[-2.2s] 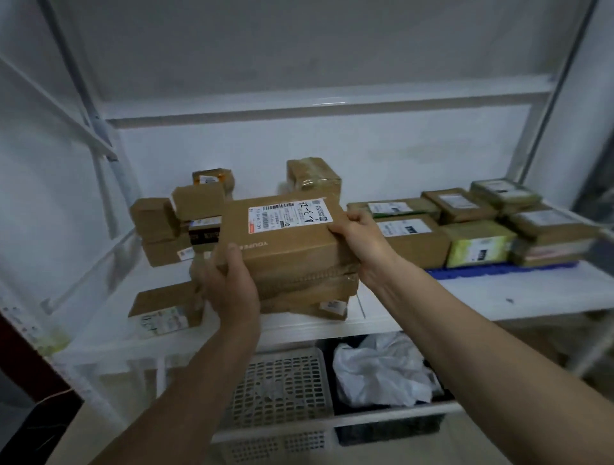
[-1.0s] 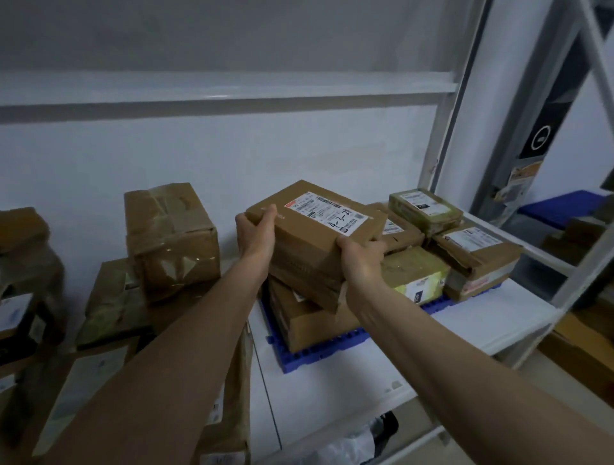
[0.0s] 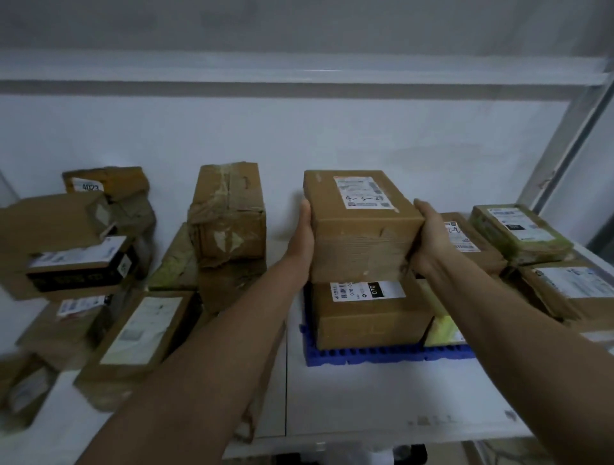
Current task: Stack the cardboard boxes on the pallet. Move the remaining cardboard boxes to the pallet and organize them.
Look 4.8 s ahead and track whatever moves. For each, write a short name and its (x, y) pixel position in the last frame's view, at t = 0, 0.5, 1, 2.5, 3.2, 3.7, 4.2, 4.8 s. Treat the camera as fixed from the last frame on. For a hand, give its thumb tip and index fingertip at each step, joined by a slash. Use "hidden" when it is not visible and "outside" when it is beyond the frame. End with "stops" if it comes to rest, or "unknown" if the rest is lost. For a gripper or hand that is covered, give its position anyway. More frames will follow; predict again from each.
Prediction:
narrow cardboard box with clear tape: (228, 213) (228, 213) (228, 213) (228, 213) (228, 213) (228, 213) (217, 207) (259, 166)
left hand: (304, 199)/(336, 214) (292, 218)/(323, 231) (298, 217)/(328, 231) (315, 226)/(311, 210) (207, 314)/(204, 307) (171, 275)/(156, 258) (202, 217)/(205, 199) (246, 222)/(222, 164)
right hand: (411, 202)/(389, 212) (402, 209)/(370, 223) (402, 205)/(365, 218) (324, 216)/(322, 204) (221, 294)/(220, 301) (232, 248)/(247, 257) (239, 209)/(247, 209) (300, 203)/(322, 207)

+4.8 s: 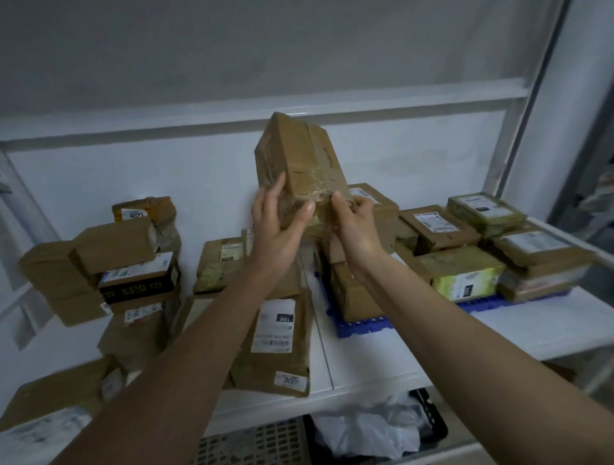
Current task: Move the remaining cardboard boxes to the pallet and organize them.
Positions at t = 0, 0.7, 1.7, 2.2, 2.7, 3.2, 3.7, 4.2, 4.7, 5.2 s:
narrow cardboard box with clear tape: (301, 173) (500, 219) (411, 210) stops
small cardboard box with handwritten white label: (286, 278) (286, 278) (286, 278) (286, 278) (286, 278) (286, 278) (286, 278) (286, 278) (286, 278) (266, 255)
left hand: (312, 201)/(283, 172) (536, 248)/(513, 209) (420, 223)/(396, 195) (403, 214)/(399, 197) (409, 192)/(398, 183) (335, 244)/(312, 227) (227, 346)/(194, 338) (182, 403)/(154, 386) (236, 319)/(209, 293) (276, 268)/(247, 256)
right hand: (333, 194)/(343, 198) (548, 233)/(527, 228) (421, 201)/(417, 215) (417, 200)/(411, 214) (411, 190)/(405, 174) (350, 231)/(332, 218) (245, 329)/(234, 299) (220, 363)/(225, 337) (265, 264)/(278, 239) (283, 258)/(283, 259)

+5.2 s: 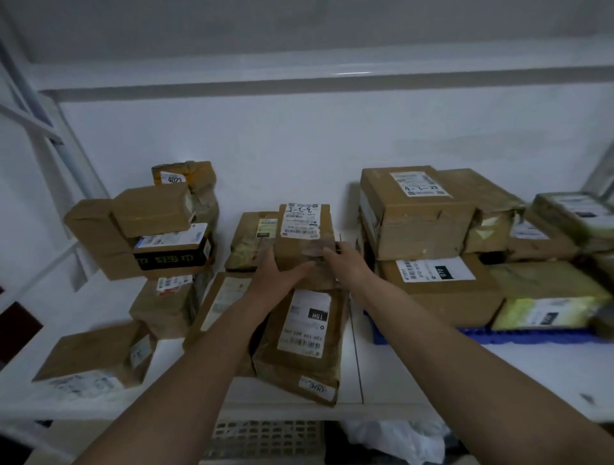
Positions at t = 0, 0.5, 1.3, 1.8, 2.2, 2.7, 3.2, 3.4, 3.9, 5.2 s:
small cardboard box with handwritten white label: (305, 242) (314, 230) (497, 231) outside (604, 208) (517, 196) (511, 199) (510, 192) stops
left hand: (316, 261)/(284, 240) (315, 276)/(273, 252) (532, 302)/(472, 249) outside outside/(589, 192) (542, 220)/(500, 174) (532, 219)/(513, 189) (538, 193)/(524, 171) (450, 237)/(434, 215) (212, 349)/(204, 335)
right hand: (324, 248)/(324, 248) (345, 272)/(351, 266) (547, 261)/(550, 239) outside outside (549, 185)/(537, 189) (537, 189)/(530, 194) (543, 183)/(550, 161) (475, 223)/(464, 191) (248, 325)/(255, 293)

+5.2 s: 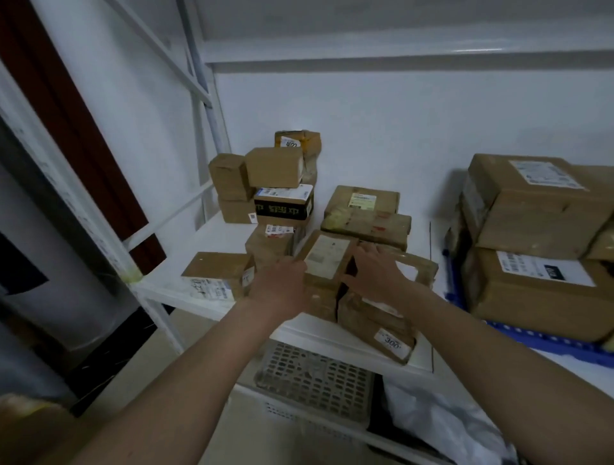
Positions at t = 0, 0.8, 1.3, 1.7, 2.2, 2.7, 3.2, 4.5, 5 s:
flat cardboard box marked 2-2-5: (363, 201) (364, 202) (364, 204) (381, 167) (397, 116) (584, 120) outside outside outside
left hand: (313, 281)/(306, 271) (349, 193)/(336, 189) (333, 203)/(333, 208) (344, 176)/(346, 165) (332, 141)/(331, 119) (489, 145)/(489, 117) outside outside outside
right hand: (342, 273)/(350, 249) (393, 203)/(392, 208) (402, 211)/(395, 216) (421, 179)/(415, 161) (455, 155)/(460, 115) outside outside outside outside

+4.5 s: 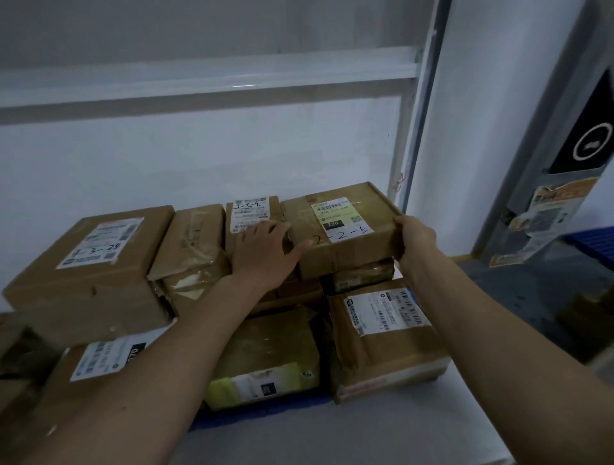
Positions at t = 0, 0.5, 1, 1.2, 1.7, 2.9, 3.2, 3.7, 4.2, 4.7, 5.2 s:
yellow-taped cardboard box with red marks: (24, 345) (24, 345) (24, 345) (24, 345) (24, 345) (24, 345) (24, 345) (24, 345) (0, 336) outside outside
left hand: (310, 239)/(289, 223) (312, 259)/(296, 218) (311, 259)/(296, 219) (304, 227)/(286, 208) (184, 294)/(171, 292) outside outside outside outside outside outside
right hand: (392, 220)/(397, 225) (393, 221)/(392, 229) (394, 223)/(388, 228) (382, 207)/(390, 195) (175, 275)/(177, 275) outside outside outside outside outside outside

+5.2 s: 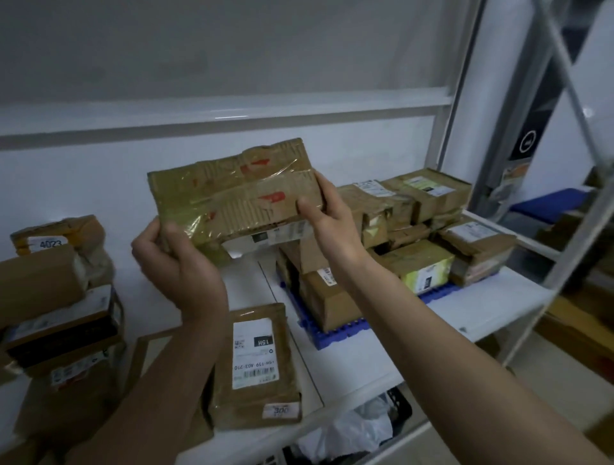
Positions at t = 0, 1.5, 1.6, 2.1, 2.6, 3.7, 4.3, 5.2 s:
yellow-taped cardboard box with red marks: (236, 198) (473, 219) (474, 216) (483, 211) (493, 208) (501, 216) stops
left hand: (167, 230)/(165, 222) (446, 220)/(440, 217) (450, 218)/(447, 215) (462, 210)/(460, 210) (457, 204)/(453, 210) (361, 299)/(340, 304) outside (255, 368)/(223, 363)
right hand: (301, 200)/(309, 174) (499, 202)/(493, 199) (502, 201)/(495, 197) (507, 199)/(500, 195) (508, 196)/(498, 195) (371, 278)/(349, 262) (270, 422)/(256, 402) (288, 375)/(281, 368)

